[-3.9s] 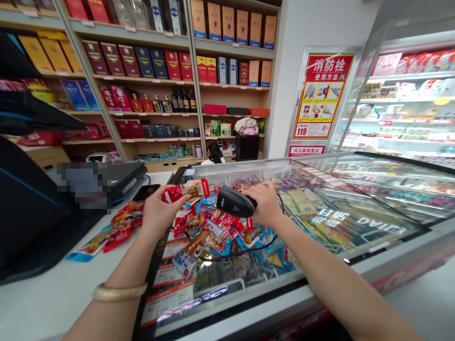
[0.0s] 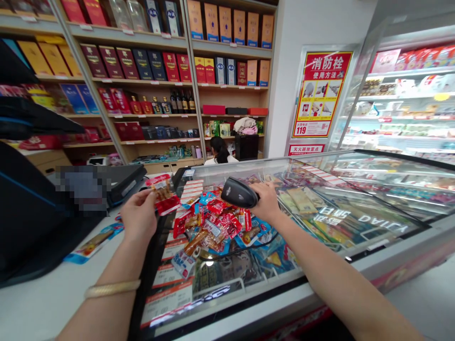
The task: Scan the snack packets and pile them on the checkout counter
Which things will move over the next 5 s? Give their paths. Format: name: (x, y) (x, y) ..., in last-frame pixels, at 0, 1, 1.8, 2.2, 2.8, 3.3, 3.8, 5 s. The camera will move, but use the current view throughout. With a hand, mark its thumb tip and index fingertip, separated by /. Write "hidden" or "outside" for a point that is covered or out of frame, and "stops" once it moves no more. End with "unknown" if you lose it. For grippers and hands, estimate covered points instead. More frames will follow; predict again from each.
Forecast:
black barcode scanner: (239, 193) (240, 191) (246, 187) (245, 190) (243, 193) (242, 192) (241, 194) (240, 196)
red snack packet: (163, 193) (208, 205) hidden hidden hidden hidden hidden hidden
red snack packet: hidden (130, 210) (130, 210) (130, 210) (121, 214) (118, 216) (160, 195) hidden
left hand: (155, 192)/(150, 193) (203, 202)/(204, 203) (166, 199)/(167, 190) (163, 206)/(157, 203) (154, 212)/(148, 205) (145, 214)/(143, 208) (158, 192)/(148, 185) (196, 204)/(197, 190)

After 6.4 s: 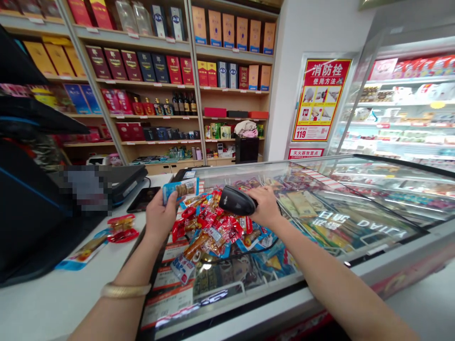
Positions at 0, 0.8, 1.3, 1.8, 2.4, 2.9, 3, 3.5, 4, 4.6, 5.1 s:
black barcode scanner: (237, 201) (239, 194) (253, 183) (251, 186) (249, 186) (243, 193) (242, 195) (237, 201) (242, 192) (251, 183) (249, 186)
blue-edged snack packet: (181, 190) (195, 195) (235, 210) stops
red snack packet: (122, 228) (122, 228) (122, 228) (122, 228) (132, 210) (175, 186) (179, 188) (190, 194) (198, 191) (217, 198) hidden
left hand: (179, 194)/(175, 195) (199, 199)/(188, 199) (224, 220)/(232, 216) (157, 210)/(150, 197) (143, 221)/(143, 217) (180, 196)/(175, 189) (187, 197)/(181, 191) (196, 200)/(188, 196) (197, 199)/(192, 196) (208, 204)/(217, 194) (144, 215)/(136, 211)
right hand: (243, 208)/(240, 200) (239, 205)/(244, 204) (250, 192)/(254, 191) (249, 194)/(254, 194) (248, 197)/(251, 193) (242, 203)/(243, 198) (241, 205)/(243, 202) (237, 211)/(239, 205) (242, 203)/(243, 197) (247, 194)/(251, 191) (246, 196)/(250, 193)

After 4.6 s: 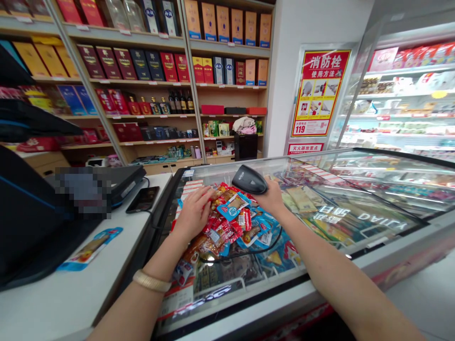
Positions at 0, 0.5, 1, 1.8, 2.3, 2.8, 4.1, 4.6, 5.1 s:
black barcode scanner: (250, 180) (248, 183) (246, 183) (244, 183) (235, 197) (233, 199) (252, 183) (248, 182) (245, 188)
blue-edged snack packet: (90, 249) (90, 249) (107, 229) (191, 189) (187, 181) (204, 189) (209, 198) (206, 203) (206, 203)
left hand: (207, 203)/(216, 192) (143, 215)/(135, 211) (120, 223)/(104, 224) (185, 188)/(181, 184) (189, 195)/(189, 190) (199, 195)/(198, 197) (197, 209)/(206, 195) (220, 210)/(213, 193) (212, 202)/(206, 187)

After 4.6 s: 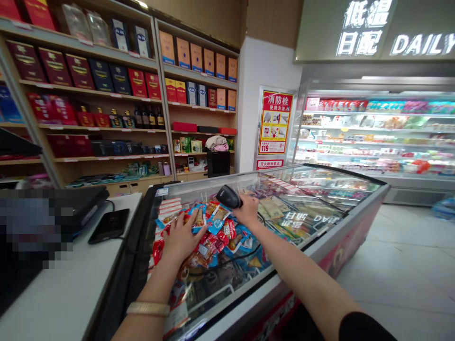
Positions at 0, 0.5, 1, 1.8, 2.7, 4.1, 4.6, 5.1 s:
black barcode scanner: (229, 197) (226, 203) (228, 202) (229, 204) (216, 214) (216, 215) (220, 214) (225, 209)
clear snack packet with blue and red print: hidden hidden (187, 255) (176, 227) (179, 217) (189, 208) (148, 209) (90, 254)
left hand: (205, 226)/(196, 211) (196, 219)/(189, 205) (186, 269)/(177, 260) (177, 232)/(184, 225) (180, 220)/(179, 214) (187, 220)/(187, 218) (156, 214)/(151, 216) (105, 236)/(97, 240)
right hand: (232, 206)/(233, 201) (229, 210)/(230, 204) (230, 210)/(232, 204) (230, 213)/(232, 205) (222, 220)/(220, 213) (217, 225)/(220, 215) (223, 222)/(223, 213) (229, 218)/(227, 210)

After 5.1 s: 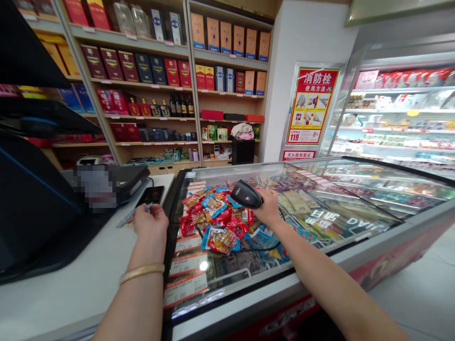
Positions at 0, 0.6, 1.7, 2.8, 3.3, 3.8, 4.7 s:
black barcode scanner: (246, 194) (246, 178) (239, 190) (227, 198) (231, 195) (231, 194) (233, 192)
blue-edged snack packet: (214, 203) (214, 203) (184, 189) (200, 187) hidden hidden (124, 220)
clear snack packet with blue and red print: (133, 216) (126, 225) stops
red snack packet: hidden hidden hidden hidden (193, 207) (193, 207) (190, 196)
left hand: (145, 204)/(140, 206) (187, 193)/(183, 192) (183, 193)/(179, 191) (191, 189)/(191, 180) unknown
right hand: (249, 203)/(248, 196) (248, 188)/(250, 183) (243, 198)/(242, 190) (232, 207)/(231, 197) (235, 203)/(234, 195) (236, 202)/(235, 194) (239, 199)/(237, 192)

